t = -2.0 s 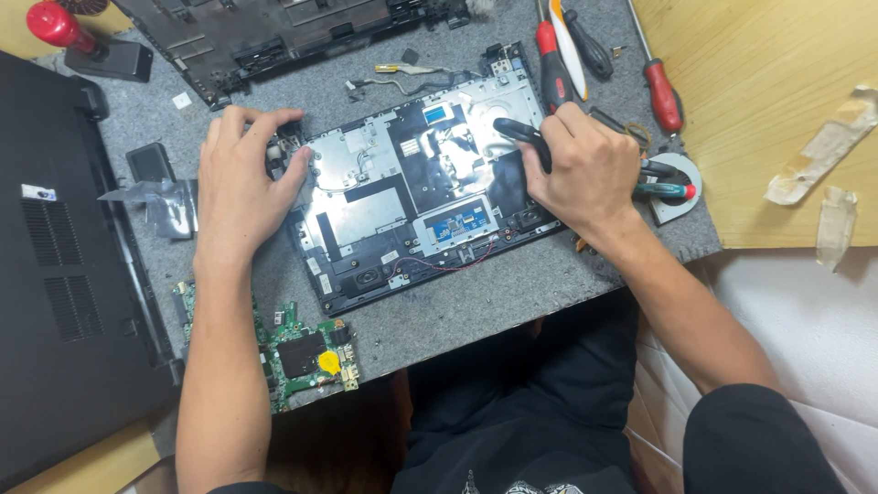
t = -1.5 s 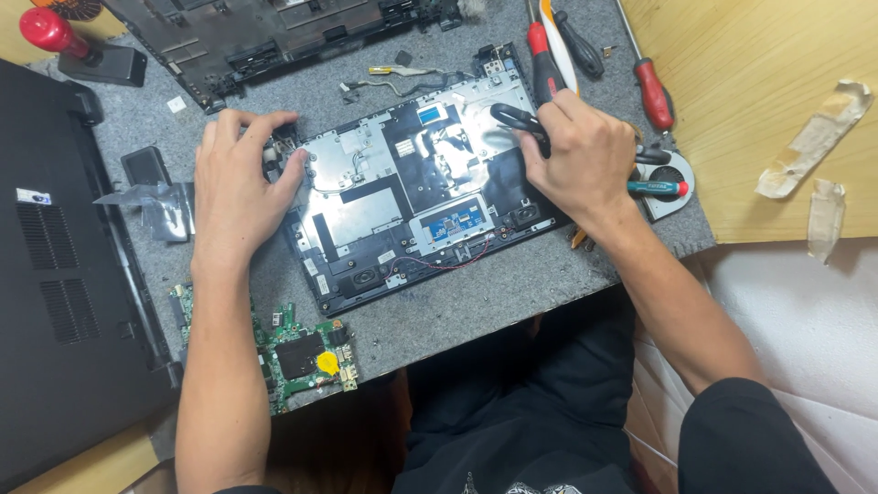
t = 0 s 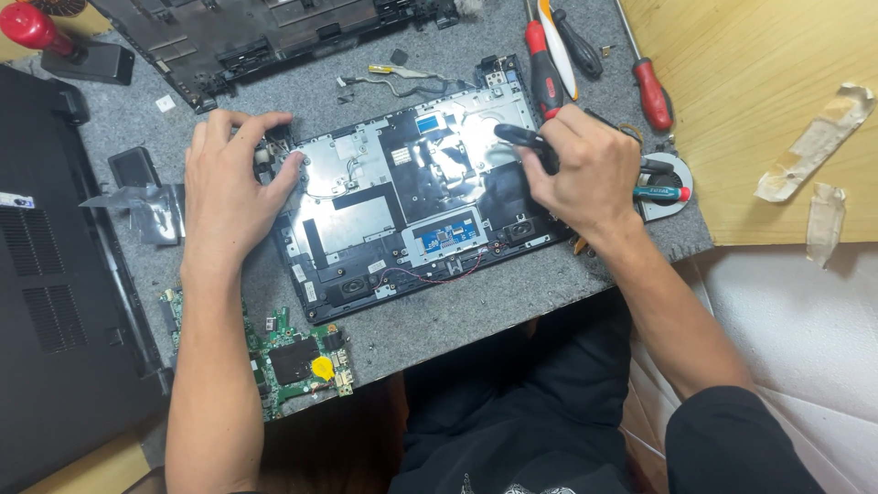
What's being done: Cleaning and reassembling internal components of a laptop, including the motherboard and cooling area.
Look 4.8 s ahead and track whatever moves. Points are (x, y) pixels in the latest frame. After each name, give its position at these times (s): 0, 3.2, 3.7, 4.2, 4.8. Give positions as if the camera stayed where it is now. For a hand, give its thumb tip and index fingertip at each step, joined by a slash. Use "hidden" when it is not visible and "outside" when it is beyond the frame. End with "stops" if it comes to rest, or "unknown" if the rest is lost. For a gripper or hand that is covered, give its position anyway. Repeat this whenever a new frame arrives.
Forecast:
black-handled scissors: (531, 140) (563, 155) (526, 136) (530, 119) (532, 131)
right hand: (526, 150)/(544, 145) (537, 165)/(571, 160) (505, 151)/(530, 146) (510, 133)/(535, 128) (515, 141)/(537, 134)

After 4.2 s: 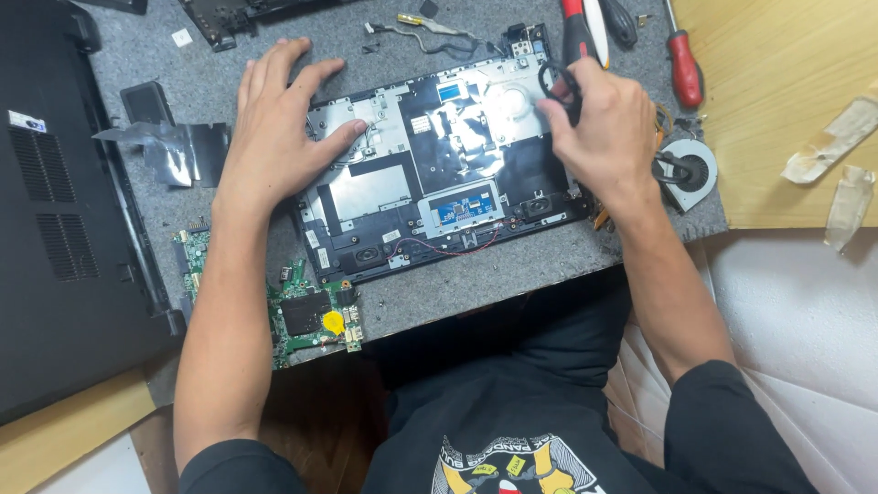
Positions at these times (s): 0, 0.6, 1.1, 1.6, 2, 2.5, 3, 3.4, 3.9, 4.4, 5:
black-handled scissors: (560, 85) (560, 97) (555, 104) (559, 99) (567, 73) (565, 85) (563, 89) (562, 97) (567, 90) (565, 94) (563, 96)
right hand: (537, 99)/(564, 95) (541, 107)/(566, 101) (537, 111)/(567, 107) (530, 109)/(557, 102) (558, 97)/(566, 85) (554, 85)/(567, 88) (555, 92)/(567, 88) (542, 94)/(563, 99) (560, 90)/(570, 89) (556, 93)/(564, 93) (543, 94)/(562, 94)

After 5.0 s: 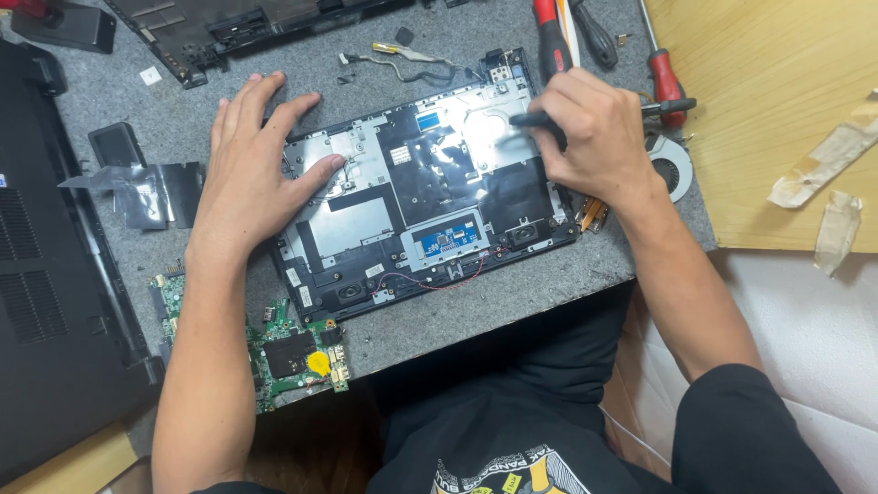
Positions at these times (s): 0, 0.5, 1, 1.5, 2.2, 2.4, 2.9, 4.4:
black-handled scissors: (543, 121) (542, 114) (537, 126) (529, 140) (526, 140) (526, 139) (531, 147) (551, 137)
left hand: (340, 159)/(314, 96) (339, 158)/(314, 96) (339, 159)/(314, 97) (337, 158)/(314, 96) (338, 159)/(313, 96) (339, 158)/(314, 96) (341, 163)/(320, 98) (348, 164)/(308, 137)
right hand: (523, 118)/(542, 119) (534, 113)/(543, 111) (526, 121)/(539, 125) (516, 136)/(523, 140) (516, 137)/(521, 140) (516, 133)/(524, 139) (515, 141)/(525, 143) (546, 139)/(544, 130)

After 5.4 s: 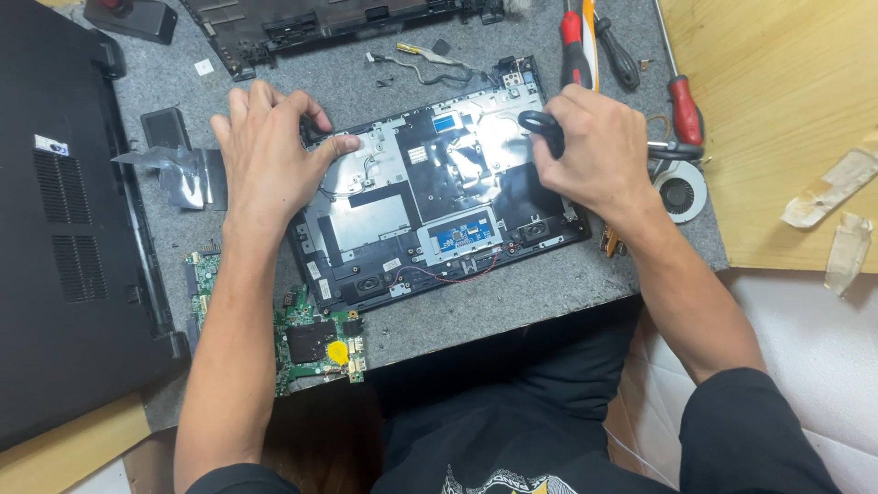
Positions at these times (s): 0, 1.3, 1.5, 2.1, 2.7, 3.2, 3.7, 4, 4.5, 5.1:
black-handled scissors: (546, 126) (529, 146) (528, 147) (529, 145) (532, 140) (530, 140) (530, 145) (521, 150) (529, 139) (548, 127)
right hand: (539, 134)/(554, 131) (518, 144)/(542, 152) (521, 148)/(545, 148) (526, 146)/(548, 150) (526, 141)/(544, 145) (522, 145)/(545, 145) (520, 150)/(543, 148) (505, 147)/(534, 152) (520, 138)/(538, 142) (540, 133)/(552, 133)

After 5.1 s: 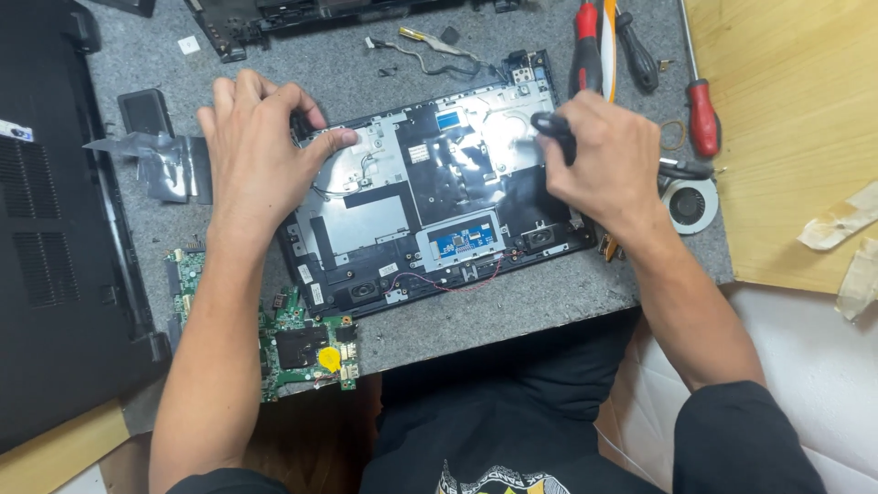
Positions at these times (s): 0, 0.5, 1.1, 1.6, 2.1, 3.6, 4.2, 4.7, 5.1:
black-handled scissors: (556, 126) (559, 133) (549, 141) (545, 142) (551, 136) (543, 145) stops
right hand: (547, 133)/(559, 133) (550, 135)/(568, 136) (542, 147)/(557, 145) (536, 151)/(558, 144) (544, 139)/(559, 142) (532, 149)/(554, 149) (539, 144)/(555, 142) (534, 145)/(556, 146) (525, 146)/(553, 144)

